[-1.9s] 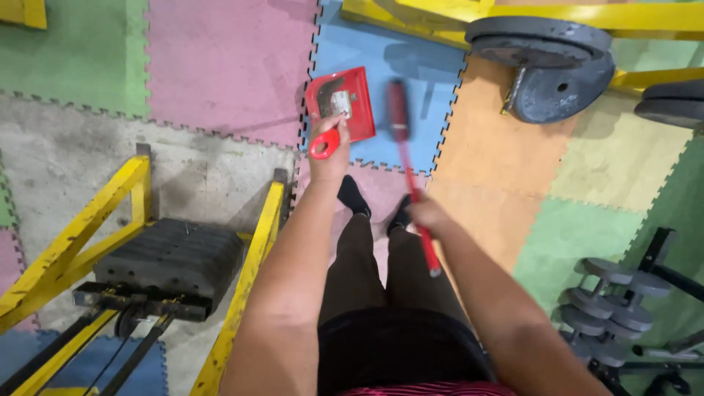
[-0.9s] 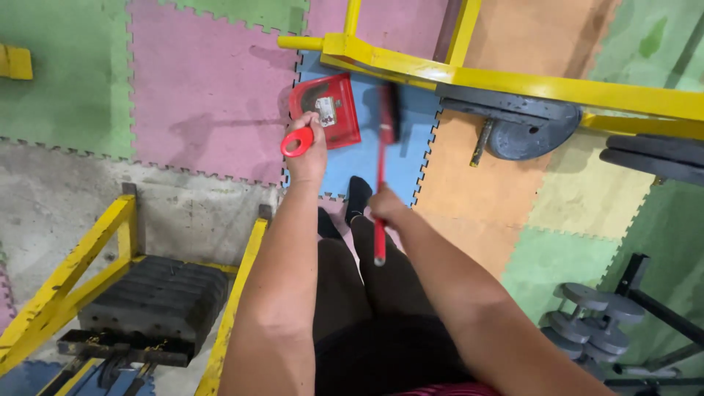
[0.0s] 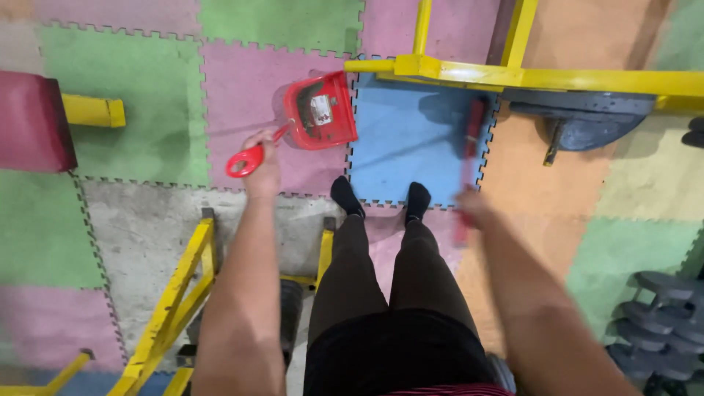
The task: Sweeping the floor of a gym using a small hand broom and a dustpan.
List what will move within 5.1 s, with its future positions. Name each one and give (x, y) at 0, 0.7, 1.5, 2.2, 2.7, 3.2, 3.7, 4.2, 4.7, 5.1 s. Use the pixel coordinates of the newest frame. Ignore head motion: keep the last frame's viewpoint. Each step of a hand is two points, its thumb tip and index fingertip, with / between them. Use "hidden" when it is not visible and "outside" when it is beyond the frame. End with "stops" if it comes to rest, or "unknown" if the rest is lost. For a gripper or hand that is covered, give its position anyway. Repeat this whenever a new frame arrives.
red long-handled dustpan: (317, 113) (307, 107) (308, 105) (310, 133) (317, 150) (310, 144) (293, 112) (255, 38) outside outside
red broom with black bristles: (470, 163) (490, 203) (437, 226) (311, 226) (329, 251) (406, 267) (320, 190) (350, 217) (239, 103) (344, 16)
left hand: (266, 135)/(265, 134) (273, 125)/(272, 124) (242, 112)/(244, 115) (269, 137)/(270, 133) (279, 154)/(279, 149) (225, 114)/(229, 113) (250, 99)/(251, 96) outside outside outside
right hand: (445, 205)/(449, 207) (489, 241)/(496, 222) (433, 275)/(445, 255) (291, 264)/(314, 248) (297, 271)/(300, 269) (392, 300)/(401, 288) (308, 225)/(328, 205) (318, 240)/(336, 234) (211, 143)/(245, 134) (303, 96)/(342, 76)

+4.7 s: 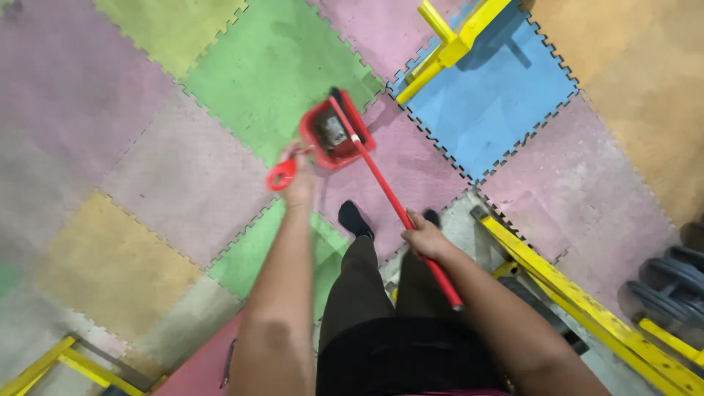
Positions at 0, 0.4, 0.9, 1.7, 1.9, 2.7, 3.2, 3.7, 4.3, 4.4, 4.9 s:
red long-handled dustpan: (332, 132) (326, 64) outside outside outside outside outside outside outside outside outside
red broom with black bristles: (389, 195) (436, 75) outside outside outside outside outside outside outside outside outside
left hand: (301, 151)/(300, 144) (253, 106)/(250, 98) outside outside outside outside outside outside outside outside outside
right hand: (404, 234)/(409, 210) (465, 145)/(468, 108) outside outside outside outside outside outside outside outside outside

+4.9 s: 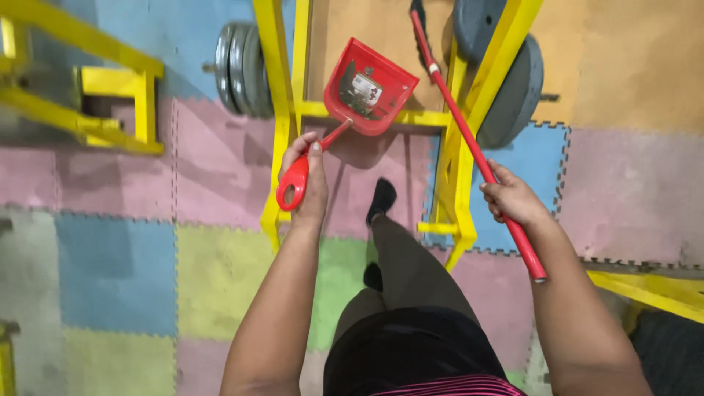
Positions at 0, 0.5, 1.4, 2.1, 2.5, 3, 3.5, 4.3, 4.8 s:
red long-handled dustpan: (364, 92) outside outside outside outside outside outside outside outside
red broom with black bristles: (466, 134) (458, 70) outside outside outside outside outside outside outside
left hand: (314, 145)/(312, 137) outside outside outside outside outside outside outside outside
right hand: (482, 187)/(488, 161) (464, 105)/(465, 94) outside outside outside outside outside outside outside

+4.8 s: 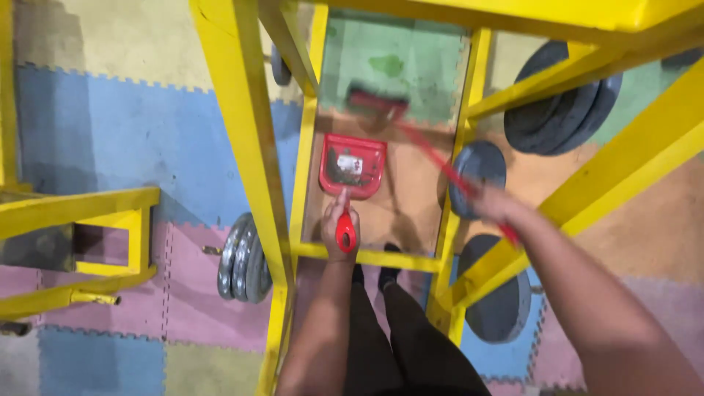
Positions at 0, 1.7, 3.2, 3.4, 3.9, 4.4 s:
red long-handled dustpan: (351, 167) (353, 210) (392, 230) (395, 247) (383, 245) (374, 254)
red broom with black bristles: (431, 154) (422, 209) (427, 261) (440, 266) (416, 288) (411, 287)
left hand: (347, 205)/(342, 185) (350, 254)/(350, 237) (382, 269)/(390, 257) (369, 274)/(378, 266) (367, 277)/(381, 262) (351, 281)/(360, 271)
right hand: (468, 198)/(459, 177) (460, 246)/(449, 221) (429, 312)/(428, 292) (434, 326)/(443, 301) (417, 338)/(418, 316) (416, 337)/(420, 315)

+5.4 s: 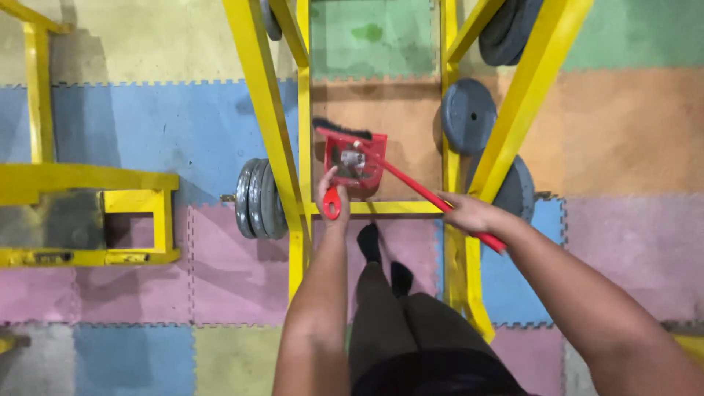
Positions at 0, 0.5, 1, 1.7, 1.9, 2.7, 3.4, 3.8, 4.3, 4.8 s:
red long-handled dustpan: (353, 164) (372, 226) (353, 335) (337, 320) (336, 319) (338, 361) outside outside outside outside
red broom with black bristles: (407, 180) (467, 244) (453, 366) (390, 301) (385, 321) (388, 355) (367, 360) outside (369, 387) (408, 392)
left hand: (339, 189)/(335, 172) (318, 278)/(306, 257) (320, 353)/(316, 331) (339, 346)/(337, 332) (339, 344)/(335, 329) outside outside outside outside outside
right hand: (444, 217)/(437, 199) (522, 313)/(512, 269) outside/(477, 388) (380, 328)/(377, 325) (400, 362)/(399, 345) (423, 389)/(413, 363) outside/(388, 378) outside outside outside

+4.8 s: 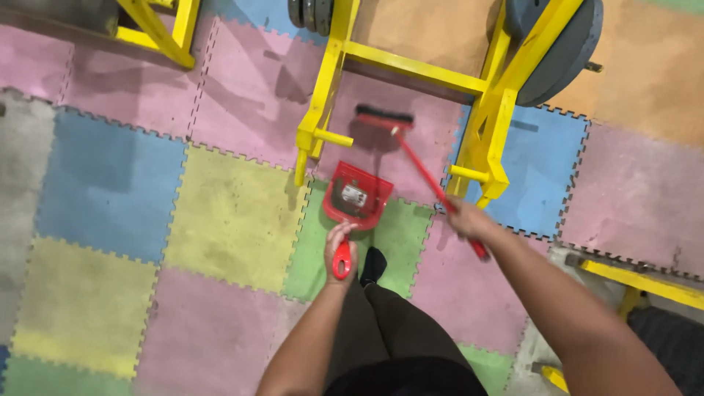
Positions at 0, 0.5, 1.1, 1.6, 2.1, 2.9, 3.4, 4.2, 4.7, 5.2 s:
red long-handled dustpan: (355, 198) (370, 191) (383, 197) (383, 198) (380, 211) (334, 229) (321, 230) (297, 251) (240, 238) (137, 165)
red broom with black bristles: (424, 172) (416, 168) (427, 154) (408, 230) (423, 220) (388, 261) (404, 244) (361, 286) (290, 270) (215, 169)
left hand: (349, 242)/(353, 227) (369, 243)/(374, 230) (377, 250)/(384, 239) (388, 247)/(395, 237) (379, 250)/(389, 240) (305, 273)/(315, 264) (287, 266)/(282, 256) (255, 273)/(255, 271) (162, 270)/(169, 266) (106, 178)/(93, 175)
right hand: (449, 215)/(445, 199) (422, 213)/(425, 200) (431, 202)/(434, 185) (413, 274)/(418, 254) (406, 266)/(419, 248) (378, 309)/(387, 288) (418, 299)/(420, 274) (390, 332)/(384, 301) (326, 296)/(325, 275) (240, 201)/(244, 189)

